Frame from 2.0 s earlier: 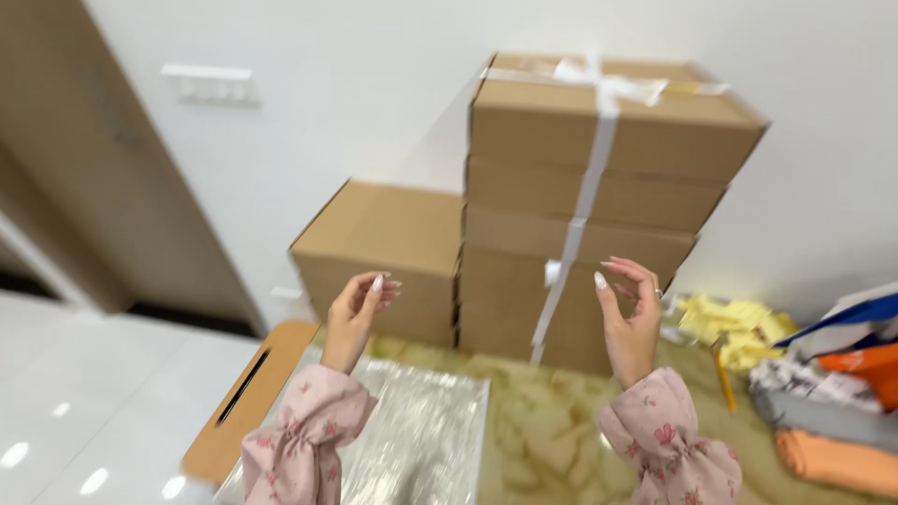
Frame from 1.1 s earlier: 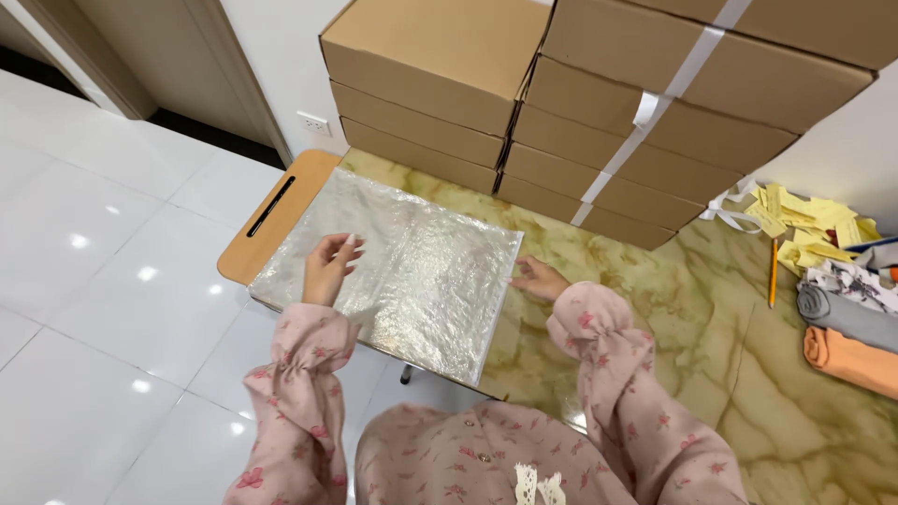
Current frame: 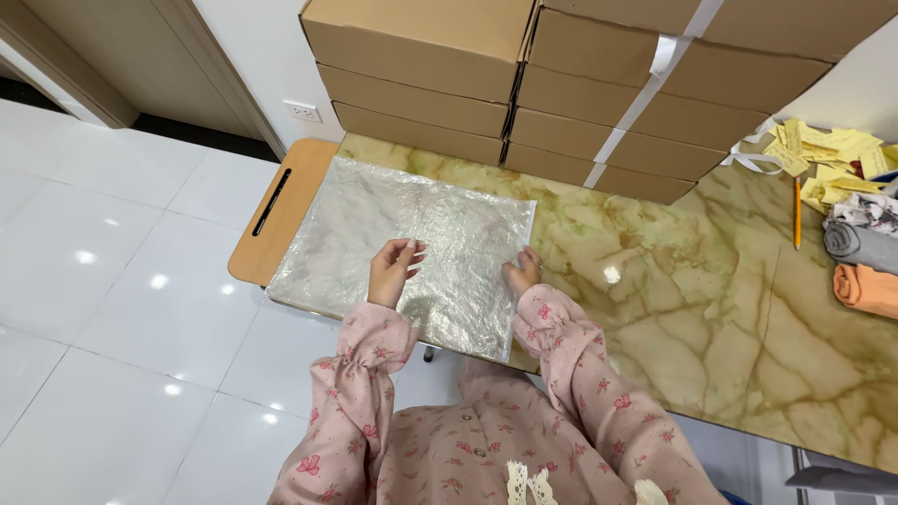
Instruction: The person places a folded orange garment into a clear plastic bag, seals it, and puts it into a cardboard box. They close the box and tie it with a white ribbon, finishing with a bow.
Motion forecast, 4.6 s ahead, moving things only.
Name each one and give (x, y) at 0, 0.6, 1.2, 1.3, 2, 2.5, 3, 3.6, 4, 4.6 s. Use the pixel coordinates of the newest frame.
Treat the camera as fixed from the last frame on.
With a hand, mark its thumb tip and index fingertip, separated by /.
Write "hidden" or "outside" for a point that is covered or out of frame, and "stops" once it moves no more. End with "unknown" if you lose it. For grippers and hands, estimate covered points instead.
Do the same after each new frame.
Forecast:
clear plastic zip bag: (404, 255) (395, 247) (392, 245) (393, 244) (389, 248) (391, 251) (391, 250) (387, 250) (397, 250) (400, 262)
left hand: (412, 241)/(417, 242) (492, 269)/(490, 263) (511, 287)/(489, 284) (504, 284)/(490, 284) (500, 286)/(492, 286) (501, 286)/(496, 285) (501, 285)/(497, 286) (496, 275)/(490, 277) (483, 253)/(488, 243) (483, 290)/(488, 287)
right hand: (502, 264)/(517, 250) (494, 262)/(509, 251) (516, 257)/(519, 243) (512, 258)/(513, 244) (503, 266)/(502, 256) (495, 270)/(504, 264) (507, 276)/(520, 267) (506, 267)/(507, 262) (495, 270)/(497, 246) (488, 284)/(484, 299)

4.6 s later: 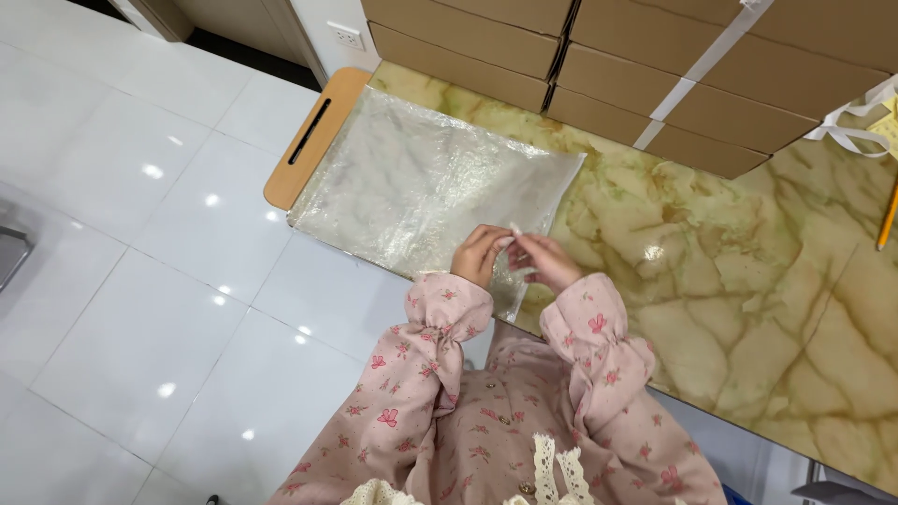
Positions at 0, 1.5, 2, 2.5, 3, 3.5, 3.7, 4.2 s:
clear plastic zip bag: (428, 196) (530, 239) (564, 244) (554, 246) (548, 246) (528, 233) stops
left hand: (509, 238)/(515, 235) (552, 271)/(560, 283) (562, 266)/(570, 275) (647, 279)/(629, 278) (650, 227)/(630, 241) (611, 199)/(606, 215) (607, 197)/(593, 214) (500, 190)/(504, 204)
right hand: (516, 234)/(510, 249) (669, 186)/(682, 194) (670, 222)/(643, 244) (643, 249)/(645, 250) (660, 252)/(652, 250) (628, 221)/(628, 234) (622, 199)/(615, 212) (653, 207)/(650, 210)

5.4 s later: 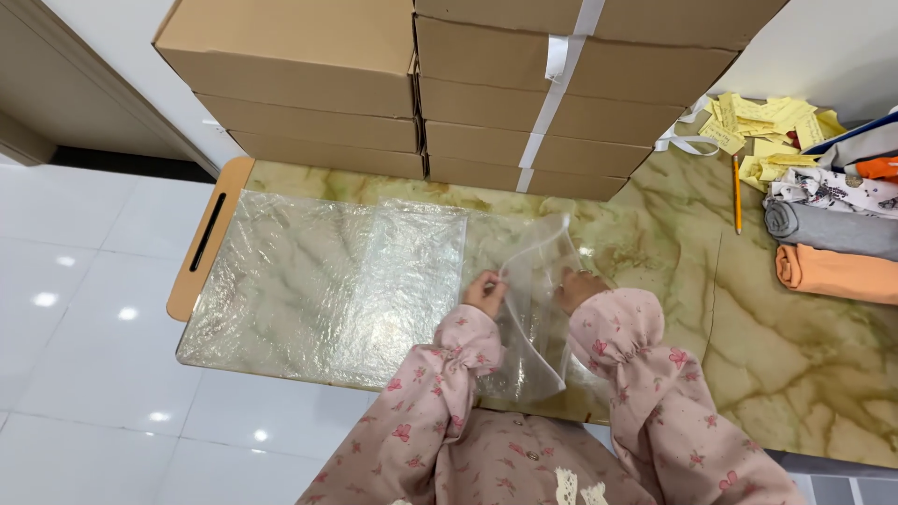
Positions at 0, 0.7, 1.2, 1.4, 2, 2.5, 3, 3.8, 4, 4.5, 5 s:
clear plastic zip bag: (470, 299) (471, 305) (444, 299) (452, 299) (451, 287) (454, 297) (487, 310) (487, 292) stops
folded orange garment: (838, 274) (838, 274) (838, 274) (851, 278) (803, 278) (760, 293) (732, 328) (582, 291) (567, 290) (517, 296) (498, 302)
left hand: (504, 284)/(500, 286) (507, 289)/(506, 293) (551, 292)/(542, 292) (552, 293)/(545, 294) (546, 284)/(542, 285) (546, 285)/(542, 285) (563, 287)/(560, 290) (561, 324)/(547, 326) (569, 315)/(555, 323) (450, 344)/(431, 350) (454, 356)/(424, 360)
right hand: (556, 290)/(564, 282) (585, 286)/(574, 265) (759, 285)/(752, 305) (785, 268)/(774, 287) (746, 265)/(739, 285) (662, 299)/(649, 260) (647, 324)/(618, 291) (551, 281)/(546, 280) (539, 277)/(533, 286) (506, 283)/(499, 285) (492, 293)/(493, 292)

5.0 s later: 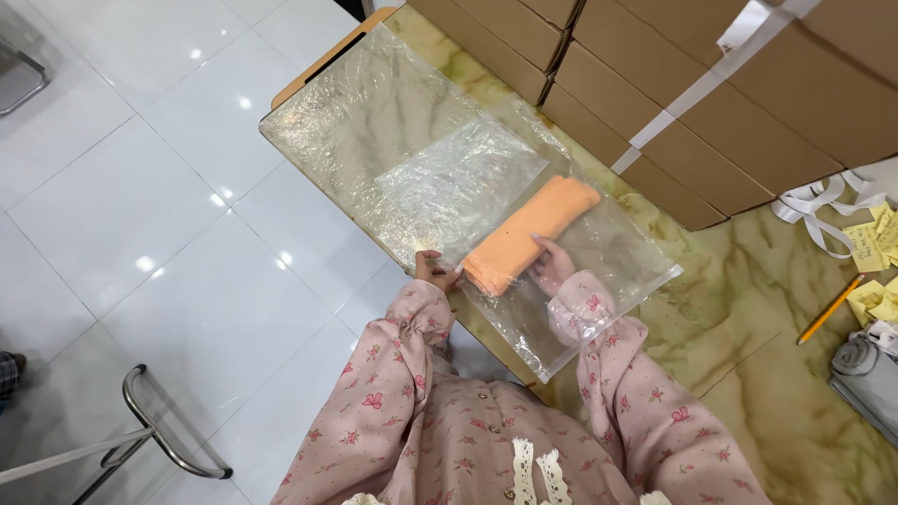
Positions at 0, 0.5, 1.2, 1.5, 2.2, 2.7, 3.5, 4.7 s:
clear plastic zip bag: (530, 238) (525, 234) (553, 266) (519, 256) (515, 245) (506, 226) (505, 235) (468, 243)
folded orange garment: (530, 234) (516, 221) (559, 235) (525, 233) (478, 182) (458, 132) (460, 142) (460, 142)
left hand: (463, 266)/(437, 254) (479, 247)/(427, 238) (510, 271)/(500, 250) (464, 249)/(443, 242) (457, 260)/(443, 270) (455, 250)/(445, 257) (455, 248)/(447, 250) (594, 328)/(593, 349)
right hand: (531, 234)/(532, 238) (520, 221)/(517, 223) (556, 225)/(552, 240) (522, 231)/(531, 242) (474, 184)/(483, 193) (453, 144)/(457, 149) (647, 316)/(636, 306) (581, 315)/(574, 318)

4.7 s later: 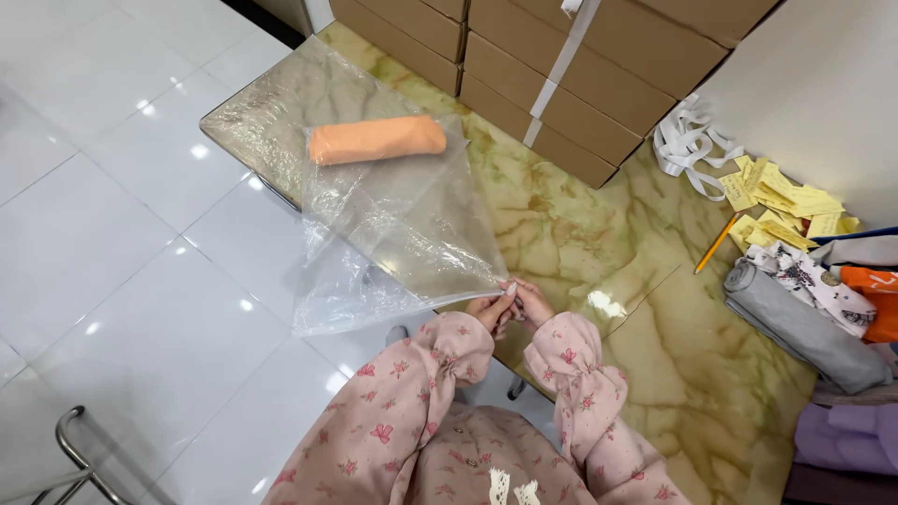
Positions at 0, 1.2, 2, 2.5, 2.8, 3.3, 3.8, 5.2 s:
clear plastic zip bag: (396, 224) (424, 207) (438, 207) (426, 219) (419, 179) (454, 68) (457, 65) (442, 166)
folded orange garment: (377, 139) (377, 139) (401, 152) (389, 145) (405, 164) (445, 50) (440, 51) (441, 138)
left hand: (514, 288)/(517, 309) (348, 304)/(362, 314) (359, 234)/(354, 246) (323, 183)/(325, 193) (319, 108)/(311, 122) (336, 0)/(329, 19) (344, 40)/(339, 47) (372, 137)/(367, 140)
right hand: (505, 281)/(500, 286) (560, 233)/(574, 255) (510, 201)/(517, 198) (504, 171)/(511, 171) (538, 120)/(542, 128) (586, 76)/(584, 83) (581, 84)/(583, 84) (512, 161)/(516, 163)

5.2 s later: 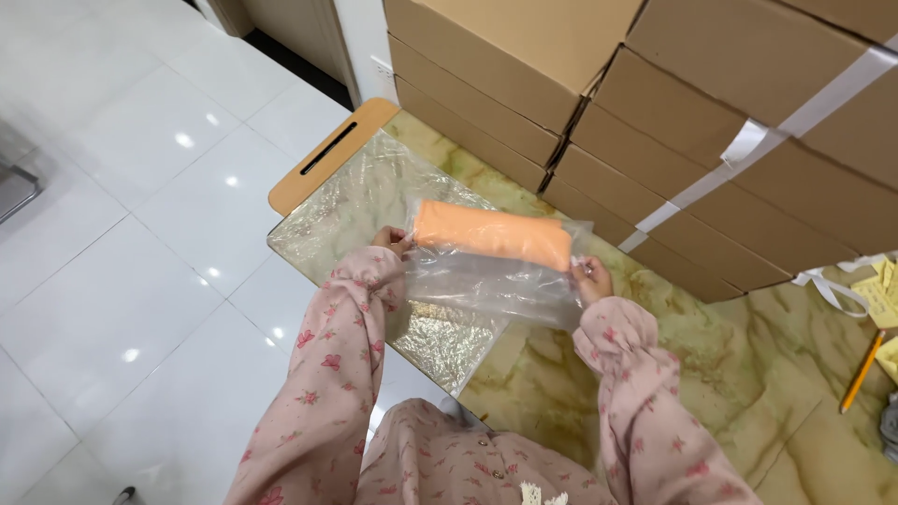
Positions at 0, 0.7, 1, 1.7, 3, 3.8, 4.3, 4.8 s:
clear plastic zip bag: (494, 264) (488, 270) (488, 270) (485, 252) (483, 262) (479, 273) (470, 284) (476, 282)
folded orange garment: (492, 234) (484, 248) (486, 245) (479, 232) (481, 239) (479, 247) (473, 256) (484, 256)
left hand: (415, 232)/(409, 233) (418, 253)/(408, 252) (414, 247)/(401, 245) (485, 256)/(485, 227) (437, 257)/(413, 234) (383, 267)/(388, 279) (378, 261)/(376, 260) (398, 210)/(396, 210)
right hand: (574, 259)/(579, 260) (570, 286)/(567, 289) (562, 283)/(567, 286) (483, 267)/(487, 235) (541, 285)/(572, 259) (567, 299)/(561, 311) (546, 334)/(548, 330) (568, 263)/(561, 287)

